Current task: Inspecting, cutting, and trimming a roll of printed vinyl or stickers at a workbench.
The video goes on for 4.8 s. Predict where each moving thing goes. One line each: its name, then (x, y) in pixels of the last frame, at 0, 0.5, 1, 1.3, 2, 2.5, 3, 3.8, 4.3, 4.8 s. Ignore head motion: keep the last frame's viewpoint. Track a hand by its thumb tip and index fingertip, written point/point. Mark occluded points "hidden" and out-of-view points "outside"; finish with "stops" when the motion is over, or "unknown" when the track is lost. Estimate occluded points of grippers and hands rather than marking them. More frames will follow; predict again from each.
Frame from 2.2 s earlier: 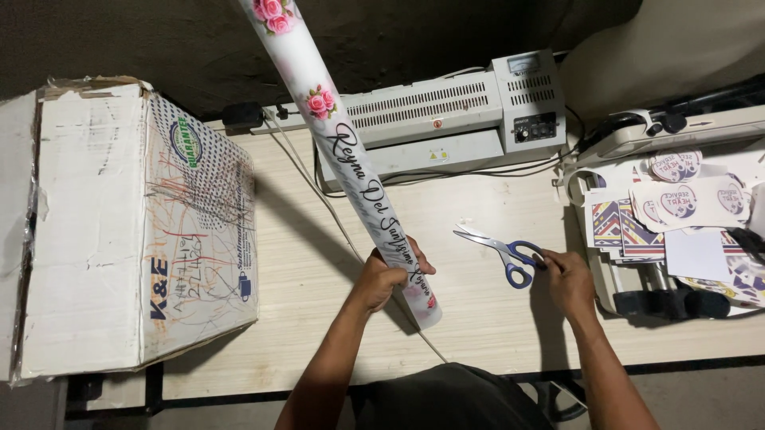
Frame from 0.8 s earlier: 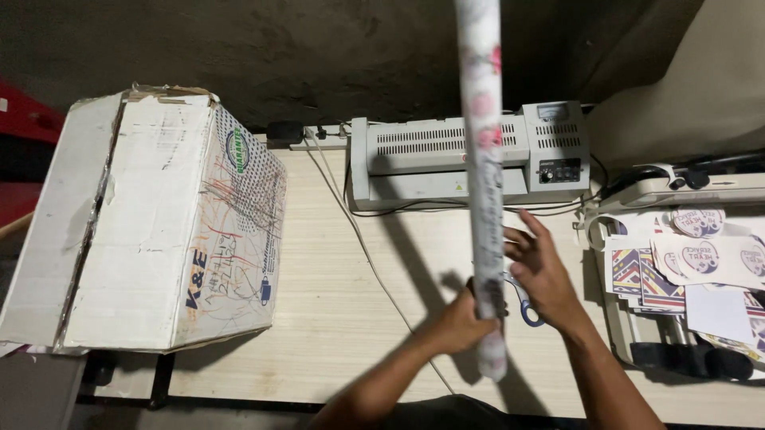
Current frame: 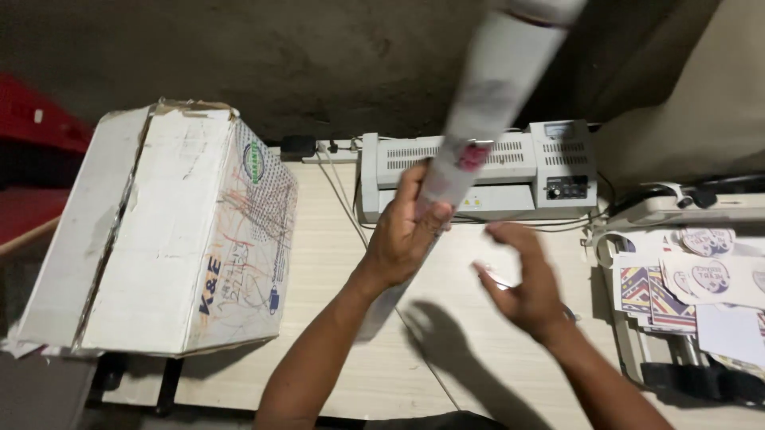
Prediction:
roll of rose-printed vinyl film: (445, 185) (462, 269) (462, 270) (462, 270) (461, 273) (464, 271) stops
left hand: (436, 204)/(441, 179) (477, 245)/(492, 244) (479, 245)/(490, 249) (477, 246)/(487, 250) (477, 251)/(484, 253) (478, 249)/(487, 250) (479, 249)/(487, 245) (474, 247)/(485, 241) (475, 247)/(487, 244) (477, 250)/(491, 245)
right hand: (474, 270)/(492, 225) (547, 231)/(564, 204) (541, 236)/(546, 215) (539, 234)/(550, 218) (542, 239)/(550, 226) (515, 284)/(544, 282) (514, 281)/(540, 276) (512, 280)/(539, 279) (517, 266)/(539, 264) (517, 262)/(530, 257)

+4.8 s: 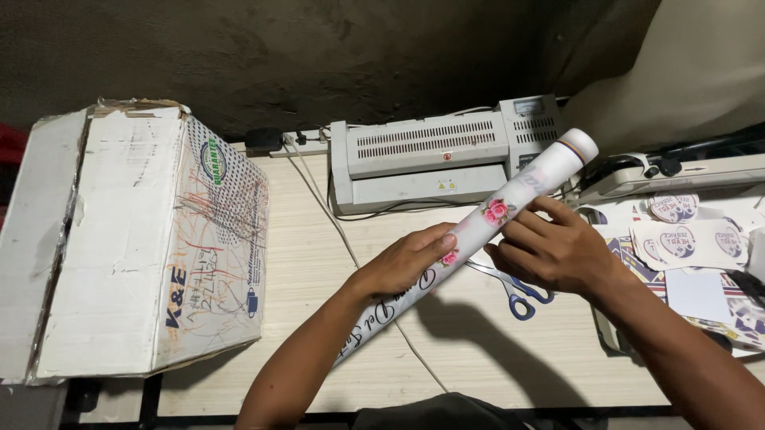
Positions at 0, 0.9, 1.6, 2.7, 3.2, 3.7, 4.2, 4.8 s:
roll of rose-printed vinyl film: (446, 257) (447, 253) (445, 248) (438, 246) (434, 249) (434, 256) (422, 257) (424, 260)
left hand: (453, 238)/(467, 231) (452, 234)/(466, 227) (451, 231)/(466, 224) (444, 228)/(457, 219) (452, 254)/(458, 239) (447, 249)/(457, 238) (428, 238)/(462, 226) (441, 242)/(465, 236)
right hand: (493, 247)/(505, 242) (492, 242)/(506, 238) (491, 239)/(500, 232) (518, 199)/(519, 186) (524, 217)/(527, 205) (513, 215)/(532, 211) (520, 200)/(515, 200) (513, 198)/(505, 198)

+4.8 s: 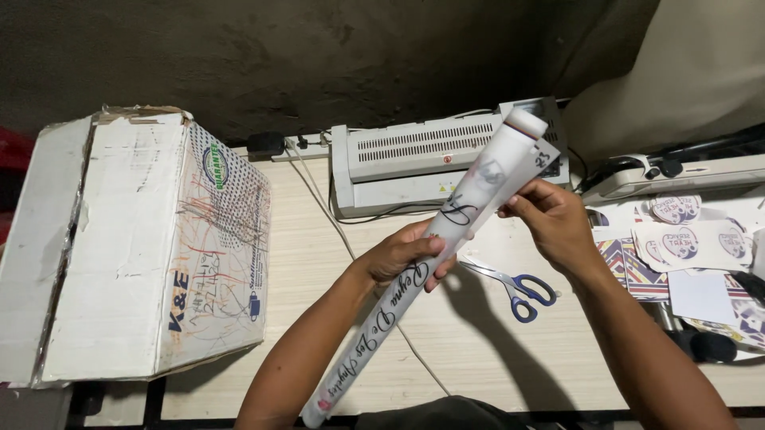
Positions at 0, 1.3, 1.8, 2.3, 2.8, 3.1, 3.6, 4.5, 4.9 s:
roll of rose-printed vinyl film: (424, 260) (398, 277) (403, 266) stops
strip of clear tape: (502, 210) (628, 120) hidden hidden hidden hidden hidden hidden hidden
left hand: (441, 243)/(465, 236) (440, 255)/(437, 254) (438, 248)/(432, 248) (435, 253)/(429, 252) (433, 254)/(427, 255) (434, 256)/(427, 257) stops
right hand: (512, 198)/(505, 198) (613, 129)/(604, 117) (571, 236)/(558, 242) (562, 274)/(559, 267) (565, 286)/(565, 285) (548, 275)/(539, 276) (537, 277)/(524, 283) (527, 279)/(523, 284) (527, 273)/(518, 264)

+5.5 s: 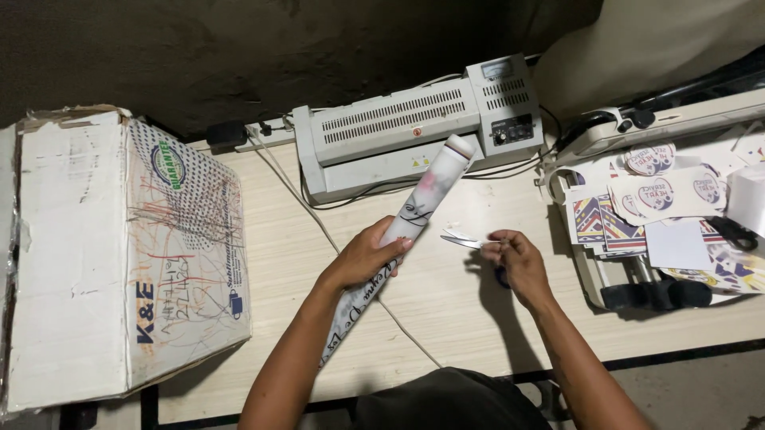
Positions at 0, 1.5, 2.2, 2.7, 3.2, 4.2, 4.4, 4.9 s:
roll of rose-printed vinyl film: (382, 258) (378, 272) (383, 272) (381, 273) (386, 275) (402, 268) stops
left hand: (413, 241)/(409, 240) (401, 232)/(415, 239) (410, 222)/(421, 232) (420, 233)/(417, 239) (414, 229)/(427, 242) (435, 234)/(439, 235) stops
right hand: (504, 240)/(493, 235) (484, 236)/(475, 255) (485, 245)/(480, 250) (538, 238)/(539, 226) (524, 244)/(529, 234) (557, 207)/(515, 249) (558, 206)/(515, 248) (559, 199)/(519, 240)

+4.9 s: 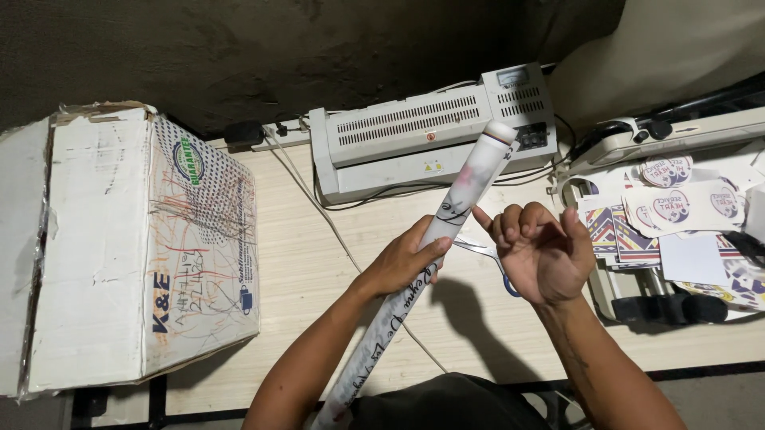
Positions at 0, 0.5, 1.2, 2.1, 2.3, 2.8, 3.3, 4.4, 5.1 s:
roll of rose-printed vinyl film: (416, 268) (412, 263) (430, 241) (428, 238) (433, 237) (435, 239) (402, 243) (390, 258) (391, 260)
left hand: (450, 238)/(448, 236) (447, 235)/(442, 222) (457, 239)/(438, 207) (459, 238)/(432, 202) (454, 237)/(435, 201) (460, 238)/(442, 219) (442, 235)/(419, 204) (437, 236)/(414, 214) (435, 238)/(414, 214)
right hand: (576, 204)/(533, 244) (503, 216)/(498, 211) (482, 202)/(477, 204) (504, 206)/(499, 198) (491, 204)/(487, 198) (498, 212)/(499, 219) (513, 247)/(514, 252) (513, 230)/(519, 223) (495, 247)/(500, 243)

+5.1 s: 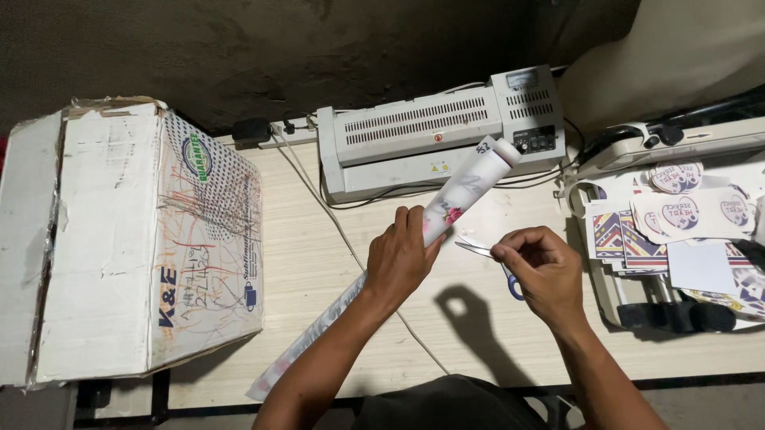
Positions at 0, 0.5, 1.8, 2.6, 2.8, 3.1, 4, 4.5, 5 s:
roll of rose-printed vinyl film: (397, 259) (397, 260) (389, 263) (388, 267) (388, 267) (389, 268) (424, 239) (411, 164) (428, 196)
left hand: (442, 239)/(421, 215) (441, 240)/(420, 216) (433, 241)/(412, 217) (432, 243)/(410, 218) (432, 244)/(410, 220) (433, 245)/(411, 221) (459, 225)/(432, 200) (383, 128)/(414, 130) (437, 214)/(433, 199)
right hand: (502, 250)/(507, 245) (500, 250)/(493, 249) (519, 256)/(519, 271) (557, 261)/(567, 275) (569, 269)/(576, 280) (563, 282)/(580, 283) (488, 289)/(492, 265) (433, 279)/(444, 249) (458, 235)/(451, 226)

